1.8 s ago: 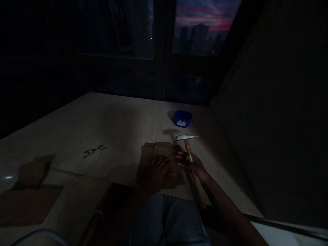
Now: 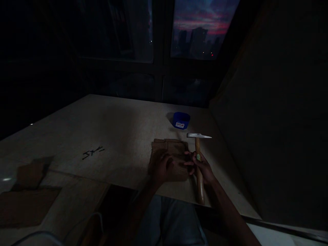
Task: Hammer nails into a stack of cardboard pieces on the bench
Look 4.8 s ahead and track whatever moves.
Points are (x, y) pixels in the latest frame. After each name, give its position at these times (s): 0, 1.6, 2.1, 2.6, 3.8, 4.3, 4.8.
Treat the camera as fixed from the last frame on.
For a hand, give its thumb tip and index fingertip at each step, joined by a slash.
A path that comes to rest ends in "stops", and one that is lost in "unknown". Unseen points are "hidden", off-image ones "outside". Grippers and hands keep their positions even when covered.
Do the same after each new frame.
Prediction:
wooden-handled hammer: (199, 166) (199, 162) (221, 164) (204, 162) (192, 164) (204, 166) (206, 165)
creased torn cardboard piece: (174, 161) (174, 158) (192, 153) (178, 156) (173, 162) stops
flat rectangular cardboard piece: (27, 208) (13, 188) (168, 153) (168, 151) (164, 155) (160, 159) (160, 159)
left hand: (172, 161)/(172, 157) outside (166, 150)/(164, 150) (157, 143)/(160, 149) (175, 170)/(175, 161) (138, 156)/(139, 149) unknown
right hand: (192, 158)/(193, 157) (184, 156)/(194, 155) (203, 153)/(210, 153) (187, 155)/(194, 154) (180, 158)/(183, 151) (195, 157)/(197, 156) (203, 155)/(199, 156)

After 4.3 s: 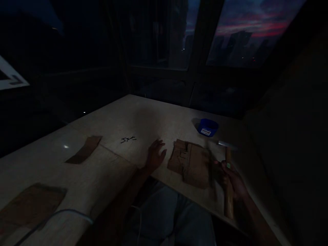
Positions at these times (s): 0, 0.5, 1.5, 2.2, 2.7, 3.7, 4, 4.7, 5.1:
wooden-handled hammer: (229, 176) (232, 178) (231, 182) (229, 180) (226, 181) (221, 180) (220, 180) stops
small dark nail: hidden hidden (197, 145) (204, 157) (200, 158) (200, 155) (201, 157) stops
right hand: (220, 164)/(222, 165) (229, 165)/(224, 166) (227, 167)/(223, 166) (222, 165)/(219, 166) (217, 165)/(217, 167) (212, 165)/(216, 167) (211, 166)/(215, 168) (208, 167)/(212, 168) (209, 166)/(212, 169)

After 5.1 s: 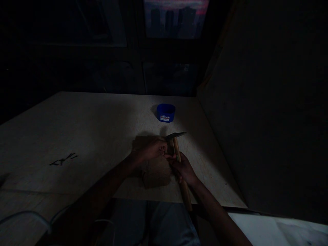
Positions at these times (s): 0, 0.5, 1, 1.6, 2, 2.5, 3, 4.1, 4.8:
wooden-handled hammer: (181, 171) (180, 170) (181, 169) (181, 170) (181, 170) (182, 171) (181, 173) (189, 177) (192, 178)
left hand: (162, 152)/(166, 153) (162, 147)/(164, 146) (161, 149)/(165, 148) (162, 149)/(164, 146) (163, 151)/(164, 148) (163, 151)/(165, 146) stops
right hand: (170, 160)/(175, 159) (170, 159)/(174, 159) (171, 159)/(175, 158) (171, 158)/(175, 159) (170, 158)/(175, 158) (171, 160)/(175, 161) (170, 161)/(175, 162) (176, 163)/(179, 171) (179, 165)/(180, 171)

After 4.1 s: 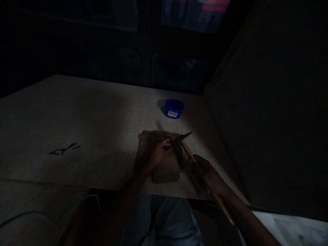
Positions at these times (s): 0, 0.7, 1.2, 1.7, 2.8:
wooden-handled hammer: (201, 174) (203, 175) (200, 174) (194, 177) (202, 175)
left hand: (171, 149)/(172, 141) (172, 149)/(173, 141) (172, 153)/(172, 138) (154, 146)/(155, 132) (60, 155)/(63, 154)
right hand: (188, 160)/(189, 167) (189, 162)/(189, 167) (190, 161)/(191, 168) (188, 163)/(188, 171) (195, 170)/(199, 181)

